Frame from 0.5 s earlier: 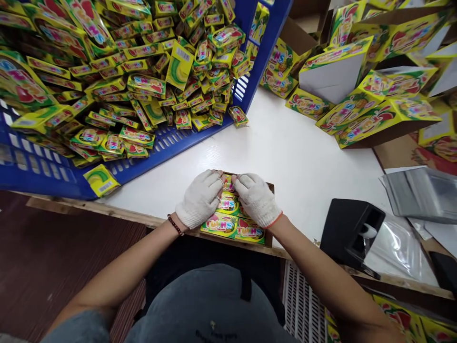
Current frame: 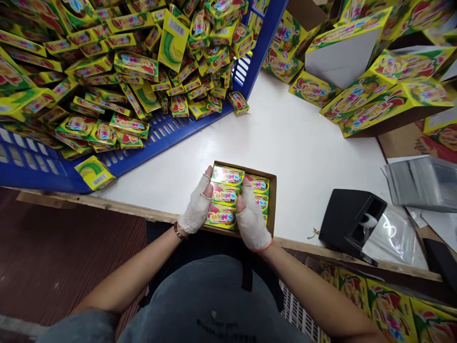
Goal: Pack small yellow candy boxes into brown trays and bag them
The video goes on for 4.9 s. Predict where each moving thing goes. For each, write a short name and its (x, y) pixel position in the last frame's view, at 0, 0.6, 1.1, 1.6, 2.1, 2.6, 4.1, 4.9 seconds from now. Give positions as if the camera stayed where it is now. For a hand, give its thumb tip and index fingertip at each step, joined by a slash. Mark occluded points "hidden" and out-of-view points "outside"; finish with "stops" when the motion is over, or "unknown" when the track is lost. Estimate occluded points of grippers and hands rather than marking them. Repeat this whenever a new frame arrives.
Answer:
small yellow candy box: (130, 125) (130, 125) (142, 127) (253, 207) (247, 219) (248, 222) stops
small yellow candy box: (129, 140) (129, 140) (129, 140) (129, 140) (131, 141) (202, 160) (249, 198) (252, 202)
small yellow candy box: (104, 134) (104, 134) (104, 134) (104, 134) (104, 134) (104, 134) (106, 131) (247, 174)
left hand: (206, 182)/(208, 165) (196, 183)/(199, 167) (142, 139)/(136, 127) (255, 222)/(250, 198) (142, 152)/(144, 142) (194, 159)/(187, 152) (125, 142)/(106, 135) (233, 192)/(239, 165)

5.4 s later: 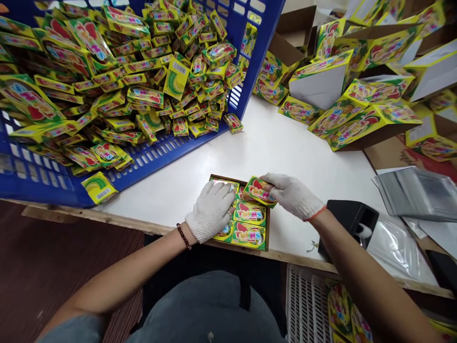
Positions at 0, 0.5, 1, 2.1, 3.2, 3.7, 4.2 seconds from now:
small yellow candy box: (261, 191) (248, 193) hidden hidden (253, 196) stops
small yellow candy box: (109, 154) (109, 154) (109, 154) (222, 204) (217, 230) stops
small yellow candy box: (99, 188) (99, 188) (99, 188) (99, 188) (202, 195) (223, 202) (217, 206)
small yellow candy box: hidden hidden hidden (136, 174) (136, 174) (152, 173) (171, 180)
left hand: (233, 209)/(235, 197) (240, 212)/(243, 197) (250, 215)/(253, 200) (192, 214)/(191, 191) (182, 193)/(185, 188) (156, 188)/(156, 166) (170, 174)/(173, 179)
right hand: (265, 186)/(256, 184) (250, 196)/(244, 177) (263, 209)/(253, 201) (226, 206)/(222, 192) (221, 216)/(224, 193) (221, 192)/(212, 187) (214, 198)/(214, 204)

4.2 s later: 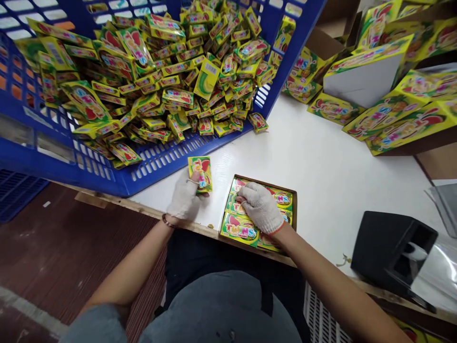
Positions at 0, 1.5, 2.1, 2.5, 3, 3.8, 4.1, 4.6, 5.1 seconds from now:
small yellow candy box: (200, 175) (249, 186) (249, 186) (249, 186) (249, 186) (249, 186) (249, 186) (249, 186) hidden
small yellow candy box: hidden hidden (172, 120) (221, 185) (277, 232) (279, 239) stops
small yellow candy box: hidden hidden (134, 136) (134, 136) (165, 159) (277, 189) (288, 204) (268, 213) (280, 212)
small yellow candy box: hidden hidden hidden hidden hidden hidden hidden (139, 120) (280, 169)
left hand: (199, 170)/(200, 175) (229, 191)/(230, 176) (178, 139)/(178, 133) (216, 185)/(216, 176) (182, 167)/(168, 155) (265, 189)/(259, 185) (254, 195)/(254, 184) (153, 125)/(152, 126) (265, 191)/(263, 180)
right hand: (239, 197)/(238, 203) (257, 206)/(268, 183) (245, 211)/(255, 187) (246, 214)/(242, 195) (275, 242)/(272, 225) (284, 219)/(278, 205) (285, 202)/(272, 188) (267, 208)/(261, 207) (292, 156)/(278, 150)

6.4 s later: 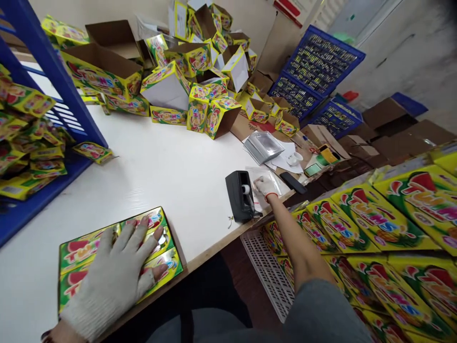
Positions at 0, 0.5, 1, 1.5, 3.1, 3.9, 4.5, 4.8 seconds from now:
clear plastic bag: (266, 184) (264, 181) (263, 179) (125, 270) hidden (117, 287) (126, 273) (125, 275)
left hand: (161, 261)/(160, 234) (156, 263)/(151, 239) (161, 259)/(158, 233) (62, 263)/(60, 221) unknown

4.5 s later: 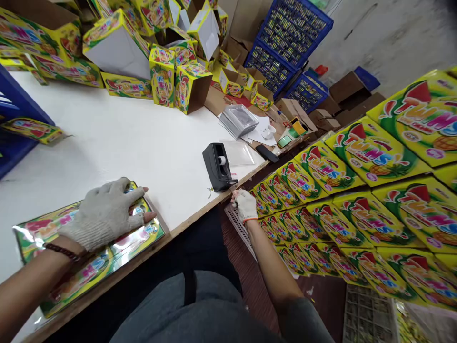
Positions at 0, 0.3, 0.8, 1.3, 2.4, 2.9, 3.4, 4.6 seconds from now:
brown cardboard tray: (93, 246) (93, 246) (93, 246) (93, 246) (112, 211) (107, 208) hidden (111, 210)
clear plastic bag: (89, 246) (96, 248) (100, 247) (103, 249) (114, 206) (108, 204) hidden (117, 205)
left hand: (151, 211)/(144, 192) (154, 221)/(145, 197) (156, 223)/(146, 201) (138, 217)/(144, 197) (119, 254)/(122, 251) (111, 246)/(116, 252) unknown
right hand: (232, 191)/(233, 197) (214, 208)/(221, 215) (143, 216)/(160, 211) (148, 217)/(150, 214) (180, 218)/(166, 216) unknown

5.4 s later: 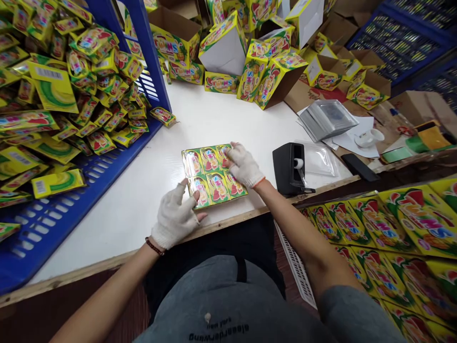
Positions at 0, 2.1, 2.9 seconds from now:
clear plastic bag: (215, 174) (216, 165) (218, 165)
left hand: (200, 209)/(197, 195) (219, 197)/(223, 197) (217, 195)/(220, 197)
right hand: (227, 163)/(225, 153) (273, 218)/(280, 225) (239, 187)/(239, 194)

